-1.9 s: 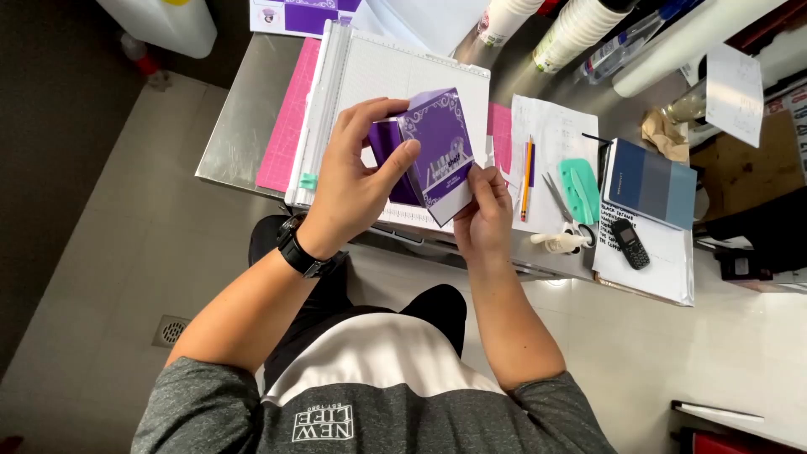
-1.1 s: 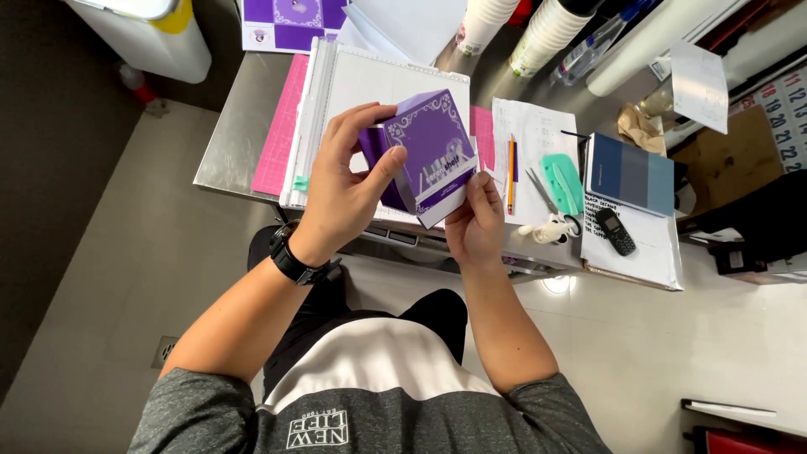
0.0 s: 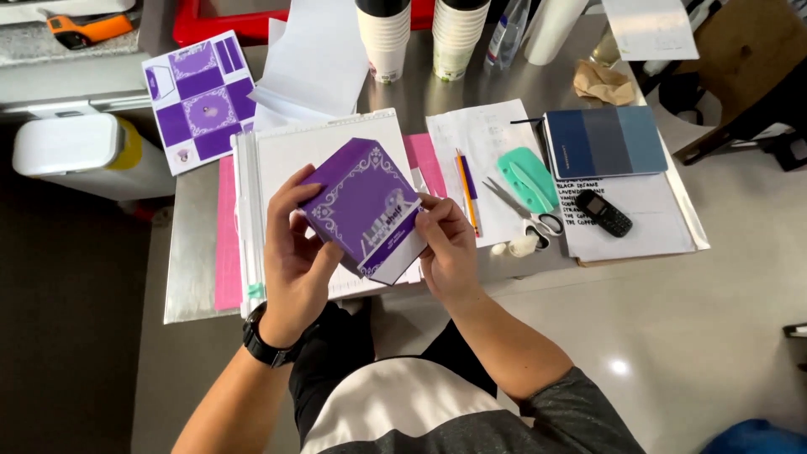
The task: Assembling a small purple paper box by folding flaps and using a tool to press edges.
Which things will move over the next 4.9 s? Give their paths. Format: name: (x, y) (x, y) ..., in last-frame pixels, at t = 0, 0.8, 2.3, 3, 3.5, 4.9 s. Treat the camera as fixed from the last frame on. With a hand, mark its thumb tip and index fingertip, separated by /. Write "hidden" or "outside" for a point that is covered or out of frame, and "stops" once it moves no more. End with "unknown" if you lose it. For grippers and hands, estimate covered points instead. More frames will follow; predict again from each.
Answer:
purple paper box: (357, 202) (628, 7) outside outside outside outside
purple and white paper flap: (396, 250) hidden outside outside outside outside
left hand: (336, 242)/(314, 192) outside outside outside outside outside
right hand: (423, 213)/(428, 223) outside outside outside outside outside

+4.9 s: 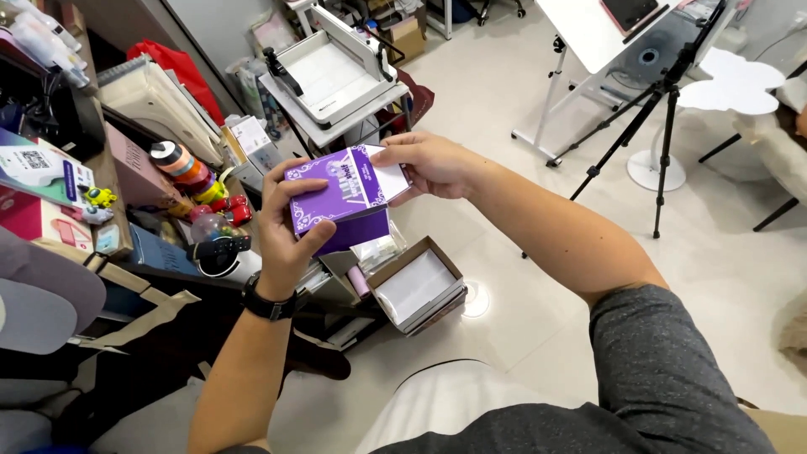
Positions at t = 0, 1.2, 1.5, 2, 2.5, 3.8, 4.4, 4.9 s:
purple paper box: (335, 202) (273, 217) (269, 214) (279, 211) (285, 211) (282, 218) stops
purple and white paper flap: (382, 173) (316, 172) (312, 170) (320, 167) (327, 167) (321, 175) (319, 177) (322, 183)
left hand: (334, 228)/(323, 186) (269, 239)/(246, 206) (266, 239)/(242, 205) (277, 234)/(250, 198) (281, 234)/(257, 200) (280, 245)/(255, 208) (329, 239)/(293, 190) (324, 239)/(312, 210)
right hand: (368, 158)/(371, 169) (302, 158)/(291, 170) (298, 157)/(293, 170) (307, 153)/(305, 167) (314, 154)/(311, 167) (309, 159)/(297, 173) (312, 157)/(288, 164) (316, 164)/(285, 168)

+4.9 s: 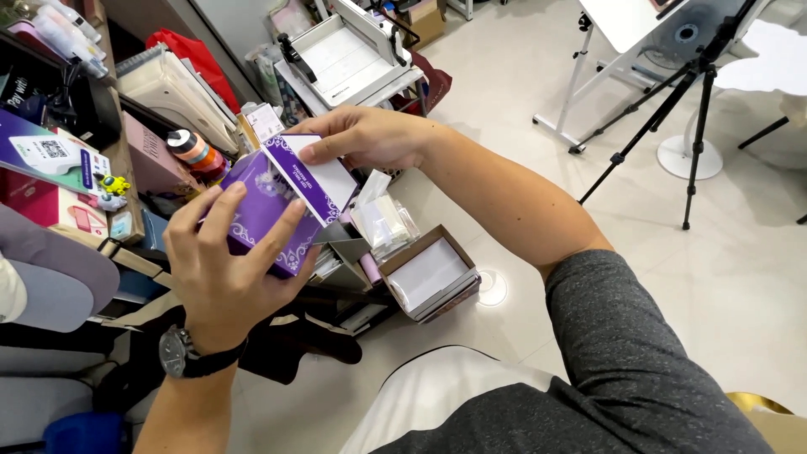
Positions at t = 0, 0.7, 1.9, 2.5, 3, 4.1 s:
purple paper box: (265, 212) (253, 204) (270, 208) (264, 209) (268, 209) (211, 189)
purple and white paper flap: (313, 177) (338, 176) (312, 167) (306, 166) (306, 164) (319, 121)
left hand: (314, 233)/(298, 205) (301, 232)/(251, 185) (279, 248)/(235, 183) (272, 242)/(226, 190) (264, 236)/(238, 197) (293, 243)/(208, 182)
right hand: (304, 158)/(277, 160) (329, 158)/(328, 165) (300, 146)/(290, 133) (293, 150)/(283, 140) (294, 146)/(284, 136) (335, 102)/(290, 51)

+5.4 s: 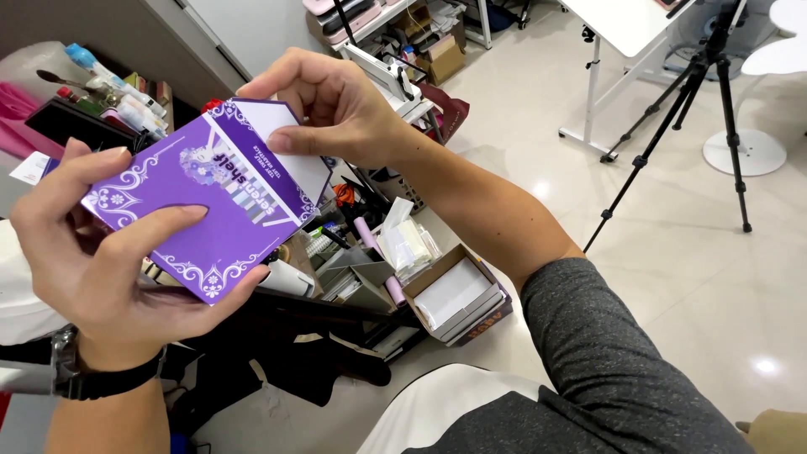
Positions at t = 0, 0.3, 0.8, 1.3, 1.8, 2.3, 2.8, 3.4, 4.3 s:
purple paper box: (195, 208) (194, 202) (195, 191) (180, 197) (174, 206) (163, 218) (160, 224) (194, 226) (159, 210)
purple and white paper flap: (275, 154) (275, 149) (273, 142) (255, 147) (244, 154) (233, 167) (224, 173) (216, 165) (233, 185)
left hand: (260, 258)/(182, 209) (261, 251)/(186, 204) (261, 245)/(187, 200) (246, 250)/(169, 203) (235, 250)/(164, 213) (229, 264)/(153, 228) (225, 269)/(146, 233) (248, 265)/(176, 198) (207, 227)/(194, 169)
right hand: (286, 141)/(250, 102) (287, 135)/(249, 95) (283, 128)/(249, 92) (262, 138)/(245, 114) (250, 147)/(227, 111) (238, 159)/(215, 119) (234, 165)/(215, 146) (218, 153)/(198, 126) (225, 159)/(208, 145)

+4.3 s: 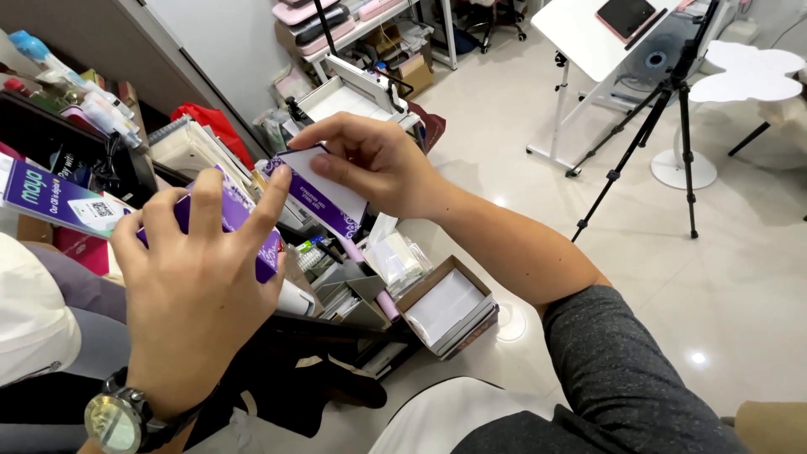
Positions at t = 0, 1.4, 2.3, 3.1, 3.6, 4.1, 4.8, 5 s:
purple paper box: (227, 221) (238, 243) (217, 216) (289, 266) (296, 266) (285, 265) stops
purple and white paper flap: (320, 192) (300, 183) (317, 196) (337, 230) (332, 226) (327, 229) stops
left hand: (272, 240)/(276, 173) (289, 278)/(318, 209) (266, 240)/(266, 164) (288, 297)/(275, 244) (292, 290)/(279, 243) (296, 296)/(268, 251) stops
right hand: (315, 162)/(294, 146) (300, 158)/(281, 145) (309, 171)/(291, 155) (323, 208)/(329, 194) (322, 207)/(326, 199) (313, 208)/(319, 200) (319, 205)/(329, 202) (321, 206)/(329, 203)

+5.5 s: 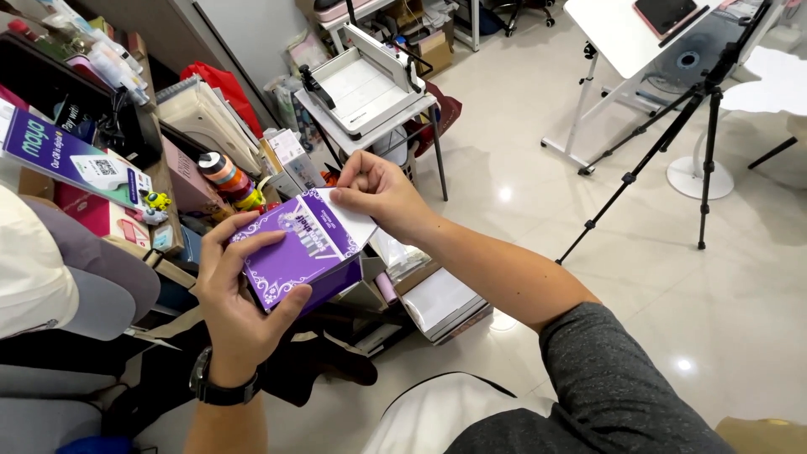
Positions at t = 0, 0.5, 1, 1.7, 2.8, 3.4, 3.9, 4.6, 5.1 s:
purple paper box: (293, 255) (289, 259) (288, 267) (296, 256) (393, 283) outside outside outside outside
purple and white paper flap: (342, 218) (339, 222) (337, 228) (344, 221) (445, 266) outside outside outside outside
left hand: (303, 286)/(276, 236) (302, 289)/(275, 238) (298, 291)/(275, 244) (303, 286)/(282, 237) (360, 269)/(400, 255) outside outside outside outside
right hand: (335, 191)/(344, 187) (333, 193)/(344, 191) (332, 200)/(343, 198) (334, 197)/(342, 188) (450, 256)/(452, 252) outside outside outside outside

